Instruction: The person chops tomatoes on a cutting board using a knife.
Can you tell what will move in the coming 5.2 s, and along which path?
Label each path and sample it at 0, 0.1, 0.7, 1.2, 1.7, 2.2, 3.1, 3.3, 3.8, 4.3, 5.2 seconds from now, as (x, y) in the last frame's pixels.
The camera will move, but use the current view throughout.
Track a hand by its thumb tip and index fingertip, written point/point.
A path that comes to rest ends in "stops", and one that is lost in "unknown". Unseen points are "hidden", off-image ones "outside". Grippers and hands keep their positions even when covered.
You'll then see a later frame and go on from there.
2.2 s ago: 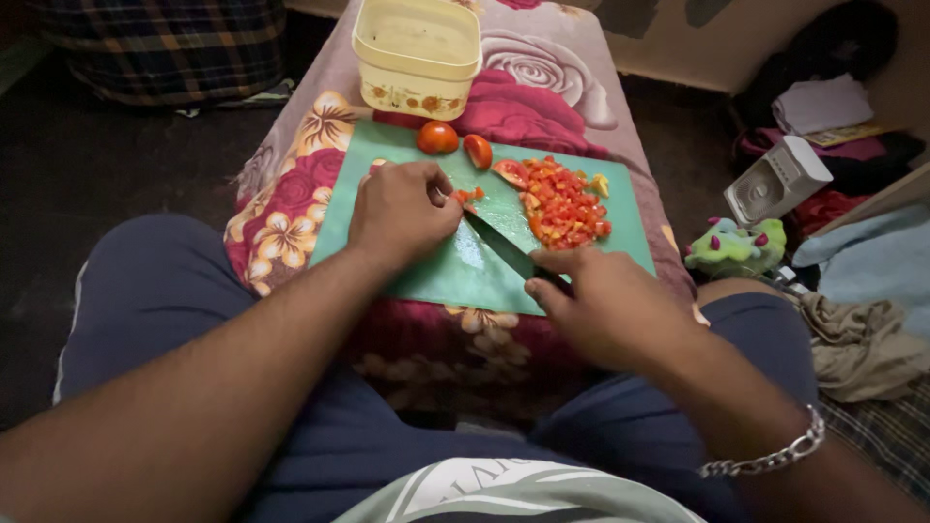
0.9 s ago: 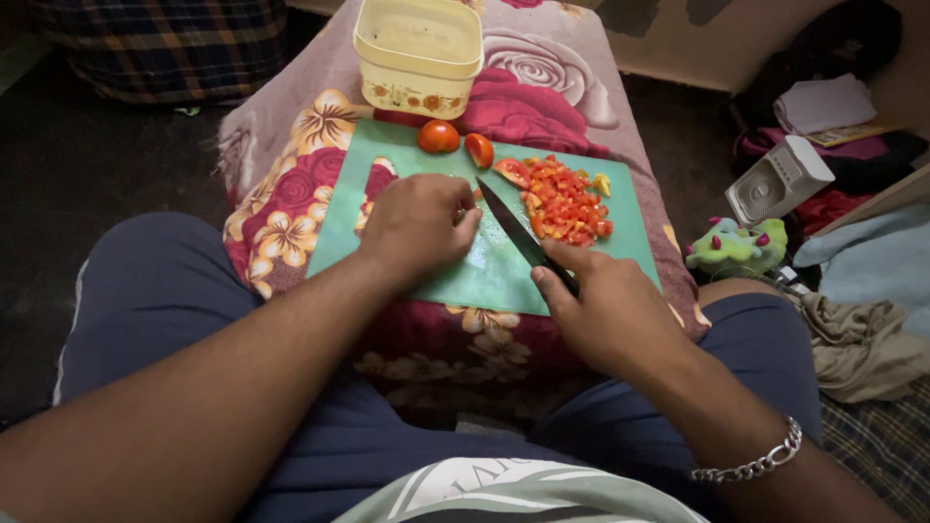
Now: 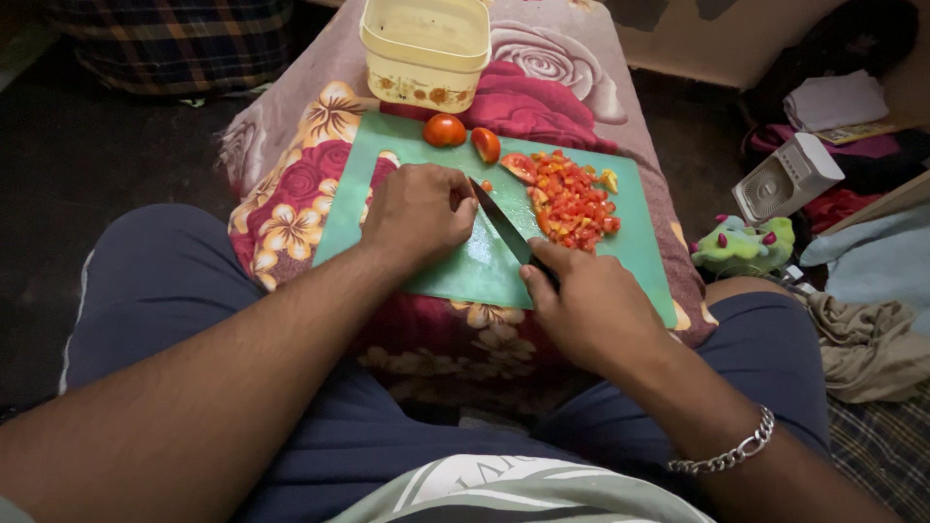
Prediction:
kitchen knife with black handle: (519, 245) (519, 246) (498, 220) (518, 222) (537, 250) (503, 247) (528, 227) (520, 224) (521, 225) (518, 220) (520, 199)
left hand: (469, 203)/(470, 198) (470, 202)/(470, 199) (469, 203)/(470, 199) (474, 205)/(467, 201) (477, 197)/(465, 195) (431, 157)/(424, 149) (464, 196)/(467, 176) (464, 195)/(468, 178) (470, 197)/(473, 173) stops
right hand: (526, 273)/(533, 247) (523, 273)/(530, 248) (505, 247)/(511, 222) (531, 246)/(530, 238) (549, 287)/(554, 275) (516, 279)/(524, 271) (535, 253)/(535, 237) (527, 250)/(529, 230) (528, 249)/(531, 230) (529, 251)/(529, 228) (532, 228)/(539, 226)

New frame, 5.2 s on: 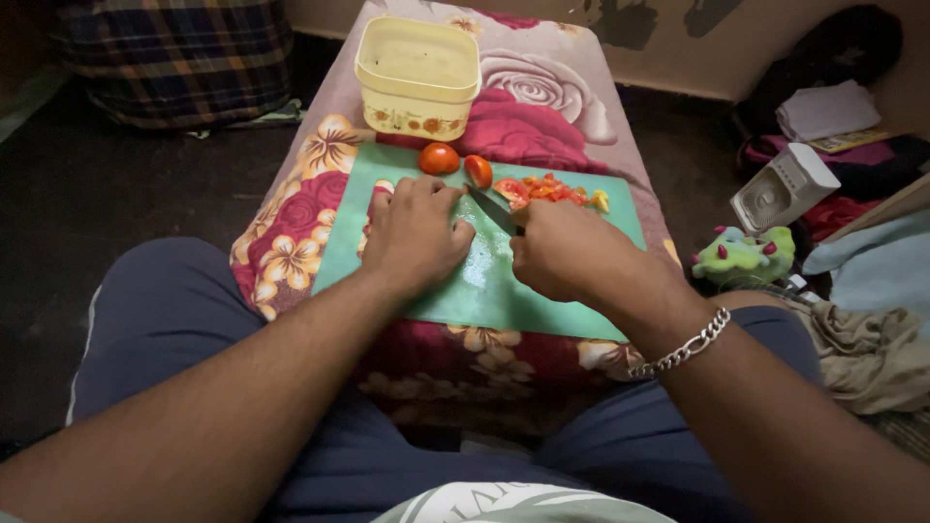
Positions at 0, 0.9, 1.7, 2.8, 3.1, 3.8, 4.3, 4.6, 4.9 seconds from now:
kitchen knife with black handle: (509, 221) (509, 218) (491, 225) (537, 244) (563, 258) (590, 251) (519, 261) (545, 248) (532, 254)
tomato wedge: (510, 190) (510, 190) (510, 190) (510, 190) (531, 184) (521, 161) (448, 202) (454, 210) (461, 224)
left hand: (463, 224)/(459, 192) (467, 223)/(460, 193) (452, 208)/(438, 186) (472, 191)/(470, 174) (520, 184)/(530, 152) (506, 176)/(499, 163) (457, 204)/(438, 186) (457, 221)/(451, 206) (468, 236)/(454, 214)
right hand: (521, 249)/(528, 246) (517, 247)/(518, 235) (494, 242)/(499, 245) (546, 265)/(549, 267) (572, 284)/(574, 287) (594, 277)/(599, 269) (525, 282)/(526, 253) (555, 272)/(561, 242) (548, 290)/(552, 258)

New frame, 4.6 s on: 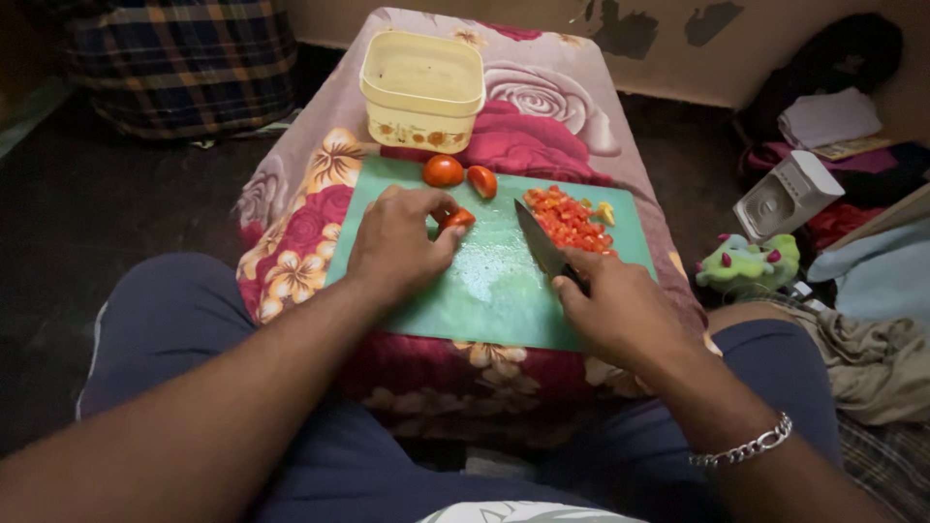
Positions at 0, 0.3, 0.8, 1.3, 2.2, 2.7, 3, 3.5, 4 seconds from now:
kitchen knife with black handle: (549, 257) (535, 263) (531, 270) (534, 266) (533, 266) (533, 266) (524, 263) (562, 227) (544, 216)
tomato wedge: (458, 219) (464, 234) (460, 216) (460, 220) (463, 234) stops
left hand: (461, 231)/(455, 215) (472, 245)/(458, 223) (452, 208)/(446, 204) (457, 233)/(452, 214) (466, 245)/(454, 224) stops
right hand: (559, 281)/(565, 250) (552, 300)/(555, 267) (538, 299)/(545, 271) (543, 297)/(540, 272) (540, 298)/(540, 269) (540, 299)/(537, 270) (543, 298)/(537, 262) (580, 239)/(581, 221) (576, 218)/(566, 210)

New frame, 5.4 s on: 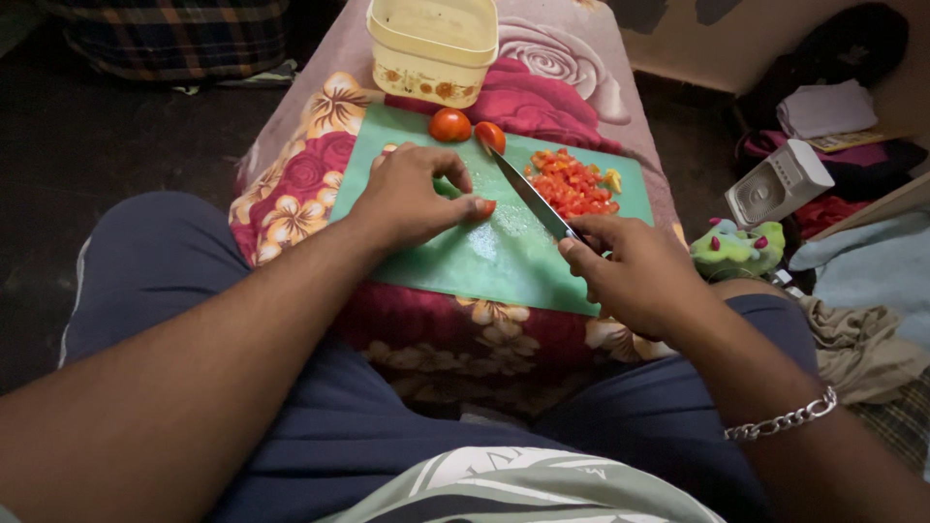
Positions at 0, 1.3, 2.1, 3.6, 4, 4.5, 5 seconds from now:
kitchen knife with black handle: (552, 219) (529, 228) (519, 225) (483, 201) (503, 233) (497, 217) (491, 205)
tomato wedge: (481, 208) (460, 194) (460, 183) stops
left hand: (484, 210)/(459, 199) (473, 200)/(462, 184) (464, 192)/(450, 179) stops
right hand: (557, 248)/(562, 243) (538, 256)/(547, 235) (528, 251)/(528, 212) (495, 240)/(493, 206) (518, 269)/(511, 234) (511, 248)/(505, 213) (497, 245)/(494, 199)

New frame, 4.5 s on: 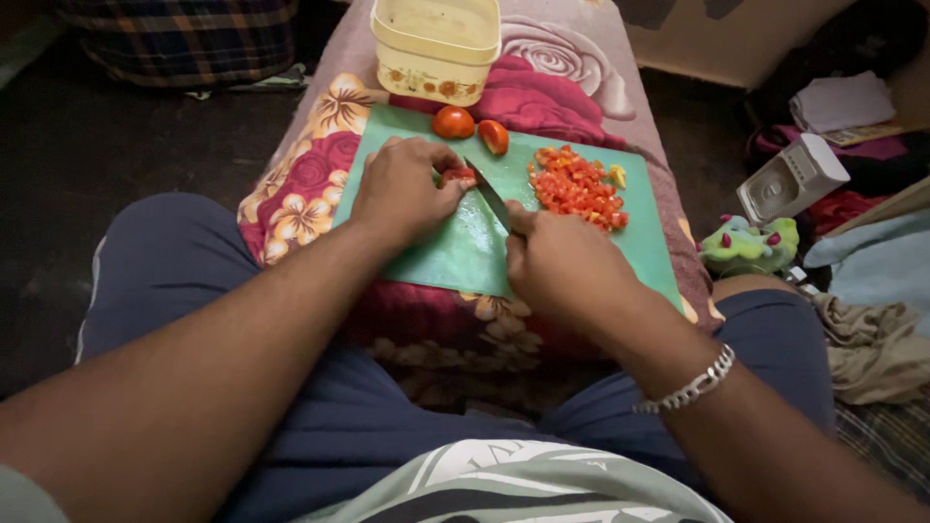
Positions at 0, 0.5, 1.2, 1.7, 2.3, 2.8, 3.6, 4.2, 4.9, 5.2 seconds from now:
kitchen knife with black handle: (501, 212) (495, 200) (488, 198) (497, 207) (498, 206) (493, 203) (486, 199) (488, 199) (511, 223) (514, 218)
right hand: (515, 243)/(509, 208) (501, 239)/(498, 194) (498, 244)/(497, 200) (509, 238)/(508, 204) (506, 237)/(505, 200) (501, 239)/(499, 198) (499, 233)/(495, 199) (497, 228)/(491, 190) (523, 250)/(516, 221) (527, 247)/(522, 215)

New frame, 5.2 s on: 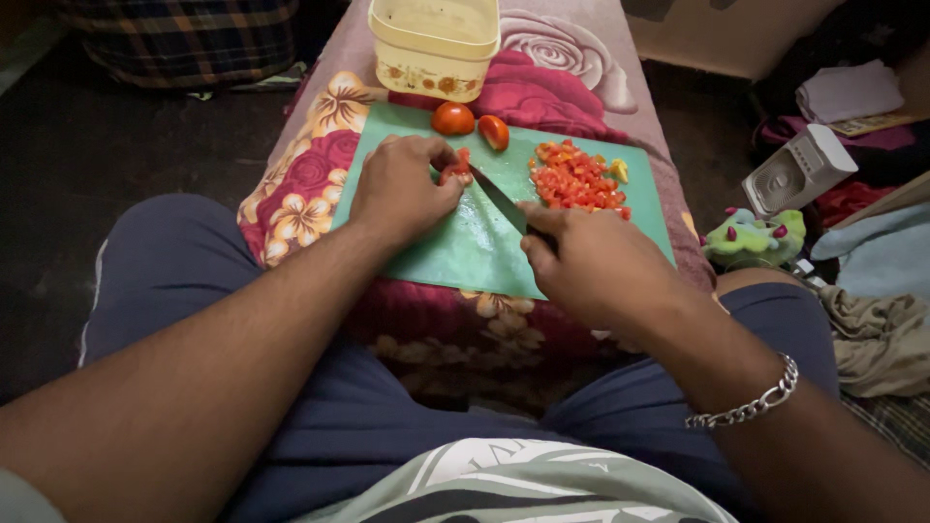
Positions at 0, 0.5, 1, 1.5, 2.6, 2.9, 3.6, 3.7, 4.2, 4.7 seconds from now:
kitchen knife with black handle: (514, 215) (500, 208) (478, 183) (481, 194) (484, 198) (483, 195) (507, 223) (501, 219) (497, 211) (493, 209)
right hand: (527, 245)/(522, 213) (514, 239)/(508, 206) (488, 212)/(486, 181) (495, 225)/(488, 195) (499, 230)/(492, 198) (499, 228)/(493, 197) (519, 255)/(514, 223) (514, 252)/(510, 217) (509, 246)/(507, 210) (505, 243)/(502, 204)

